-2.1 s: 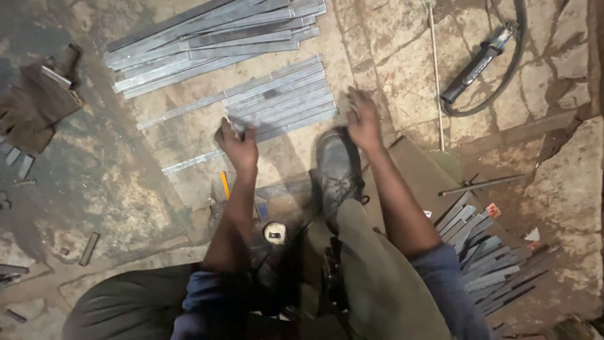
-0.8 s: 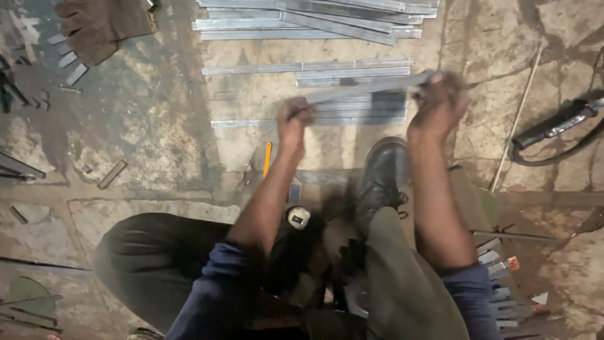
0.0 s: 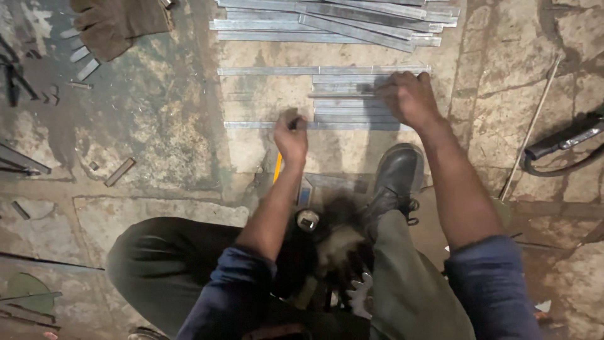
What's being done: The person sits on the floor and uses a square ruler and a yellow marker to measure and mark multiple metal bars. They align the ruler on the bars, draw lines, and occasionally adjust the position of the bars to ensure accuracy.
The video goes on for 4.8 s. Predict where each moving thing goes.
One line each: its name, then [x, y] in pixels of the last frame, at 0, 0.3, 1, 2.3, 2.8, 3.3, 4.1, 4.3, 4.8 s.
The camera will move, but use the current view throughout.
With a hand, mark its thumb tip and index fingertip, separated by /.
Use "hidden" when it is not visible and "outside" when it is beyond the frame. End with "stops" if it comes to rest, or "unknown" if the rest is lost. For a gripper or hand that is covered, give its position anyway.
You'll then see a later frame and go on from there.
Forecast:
left hand: [302, 119]/[297, 110] [308, 108]/[305, 94] [311, 99]/[309, 94] [286, 111]/[285, 95] [306, 105]/[306, 86] [311, 94]/[305, 82] [312, 93]/[307, 85] [311, 93]/[307, 83] [309, 96]/[301, 80]
right hand: [388, 98]/[379, 94] [391, 94]/[383, 88] [387, 117]/[385, 87] [356, 88]/[344, 69] [361, 98]/[348, 78] [420, 104]/[422, 89] [414, 106]/[423, 84] [416, 107]/[425, 84] [423, 108]/[431, 86]

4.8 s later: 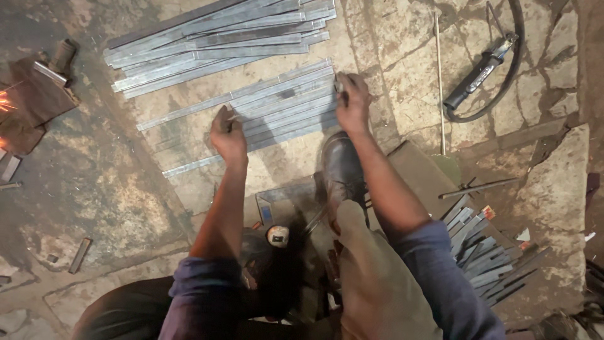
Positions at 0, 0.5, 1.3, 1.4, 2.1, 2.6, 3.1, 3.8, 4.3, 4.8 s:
left hand: [237, 121]/[224, 108] [237, 123]/[237, 119] [241, 120]/[236, 116] [241, 121]/[236, 116] [239, 128]/[235, 125] stops
right hand: [343, 96]/[340, 75] [342, 102]/[337, 85] [340, 104]/[338, 82] [340, 105]/[337, 83] [343, 106]/[336, 92] [342, 107]/[336, 91] stops

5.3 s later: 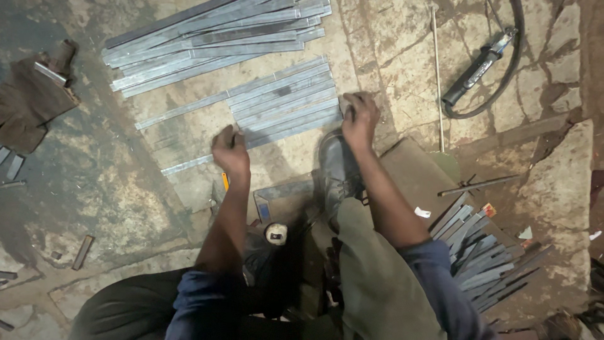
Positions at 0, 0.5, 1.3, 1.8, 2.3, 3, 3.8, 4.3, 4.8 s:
steel try square: [278, 191] [278, 191] [278, 191] [278, 191] [278, 191] [278, 191] [278, 191] [274, 185] [262, 191]
left hand: [240, 133]/[233, 127] [242, 134]/[238, 130] [243, 141]/[241, 140] [246, 140]/[247, 140] [248, 140]/[246, 140] [249, 146]/[242, 140] [220, 168]/[211, 160] [273, 200]/[252, 197] [249, 218]/[244, 213]
right hand: [348, 110]/[344, 94] [345, 117]/[340, 100] [350, 118]/[344, 108] [347, 119]/[340, 107] [350, 119]/[345, 105] [349, 123]/[343, 113] [342, 129]/[343, 111] [313, 144]/[312, 122] [325, 140]/[323, 122]

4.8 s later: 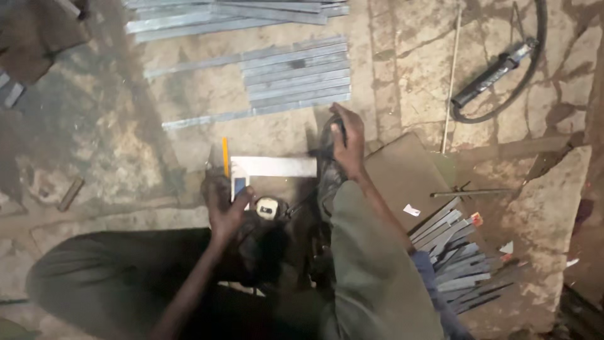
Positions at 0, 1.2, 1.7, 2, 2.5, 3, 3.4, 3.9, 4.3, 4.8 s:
steel try square: [262, 168] [349, 85] [62, 128] outside outside [338, 68] [365, 68] [369, 64] [369, 66] [346, 77]
long flat metal bar: hidden hidden hidden hidden [442, 239] [416, 170] [409, 144] [407, 122] [413, 119] [391, 130]
left hand: [245, 194]/[241, 189] [334, 123]/[336, 106] [110, 142]/[66, 139] [23, 204]/outside [120, 169]/[83, 164] [321, 125]/[324, 107] [341, 112]/[347, 95] [341, 111]/[348, 96] [346, 111]/[351, 92] [328, 124]/[330, 106]
right hand: [333, 126]/[333, 108] [478, 242]/[484, 237] [428, 173]/[431, 163] [404, 202]/[409, 196] [432, 246]/[440, 247] [418, 192]/[413, 191] [409, 173]/[412, 167] [404, 154]/[414, 141] [407, 151]/[418, 136] [391, 162]/[394, 153]

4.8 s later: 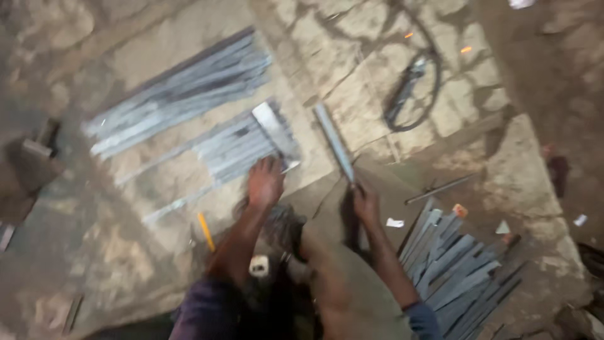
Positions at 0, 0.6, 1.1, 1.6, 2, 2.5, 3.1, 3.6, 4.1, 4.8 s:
long flat metal bar: [342, 159] [340, 170] [339, 168] [339, 168] [339, 169] [340, 170] [339, 171] [341, 177] stops
left hand: [282, 177]/[278, 161] [279, 181]/[277, 167] [280, 177]/[278, 162] [280, 179]/[278, 163] [280, 179]/[279, 163] [280, 178]/[279, 163] [283, 161]/[269, 128] [281, 159]/[266, 123] stops
right hand: [354, 186]/[354, 177] [349, 193]/[350, 178] [349, 192]/[350, 176] [349, 193]/[350, 176] [349, 194]/[350, 177] [349, 194]/[350, 177] [348, 195]/[349, 177] [310, 196]/[310, 183] [272, 198]/[285, 173] [349, 204]/[354, 191]

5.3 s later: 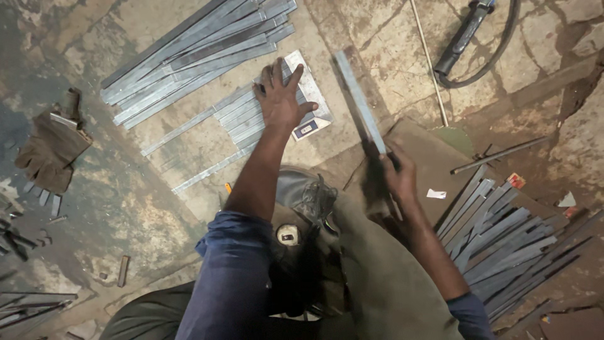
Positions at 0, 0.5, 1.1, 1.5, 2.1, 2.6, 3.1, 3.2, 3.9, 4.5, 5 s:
steel try square: [311, 90] [311, 90] [312, 90] [311, 91] [318, 94] [303, 103] [112, 183] [98, 191] [251, 95] [298, 97] [300, 96]
yellow marker: [228, 188] [228, 188] [228, 188] [228, 188] [228, 188] [228, 188] [174, 238] [188, 228] [324, 139] [347, 127] [327, 123]
long flat metal bar: [372, 130] [374, 152] [372, 155] [370, 154] [346, 132] stops
left hand: [315, 110]/[300, 67] [316, 110]/[302, 66] [317, 111]/[301, 67] [317, 111]/[302, 68] [318, 141]/[318, 122] [306, 152]/[301, 133] [162, 195]/[136, 195] [161, 197]/[137, 199] [271, 146]/[263, 129] [304, 147]/[300, 127] [305, 144]/[301, 125]
right hand: [382, 157]/[384, 141] [390, 179]/[390, 164] [386, 182]/[388, 166] [388, 181]/[391, 163] [352, 149]/[351, 138] [348, 155]/[343, 150] [255, 216]/[245, 215] [255, 214]/[249, 213] [357, 152]/[365, 134] [380, 141]/[379, 126] [355, 139]/[352, 125]

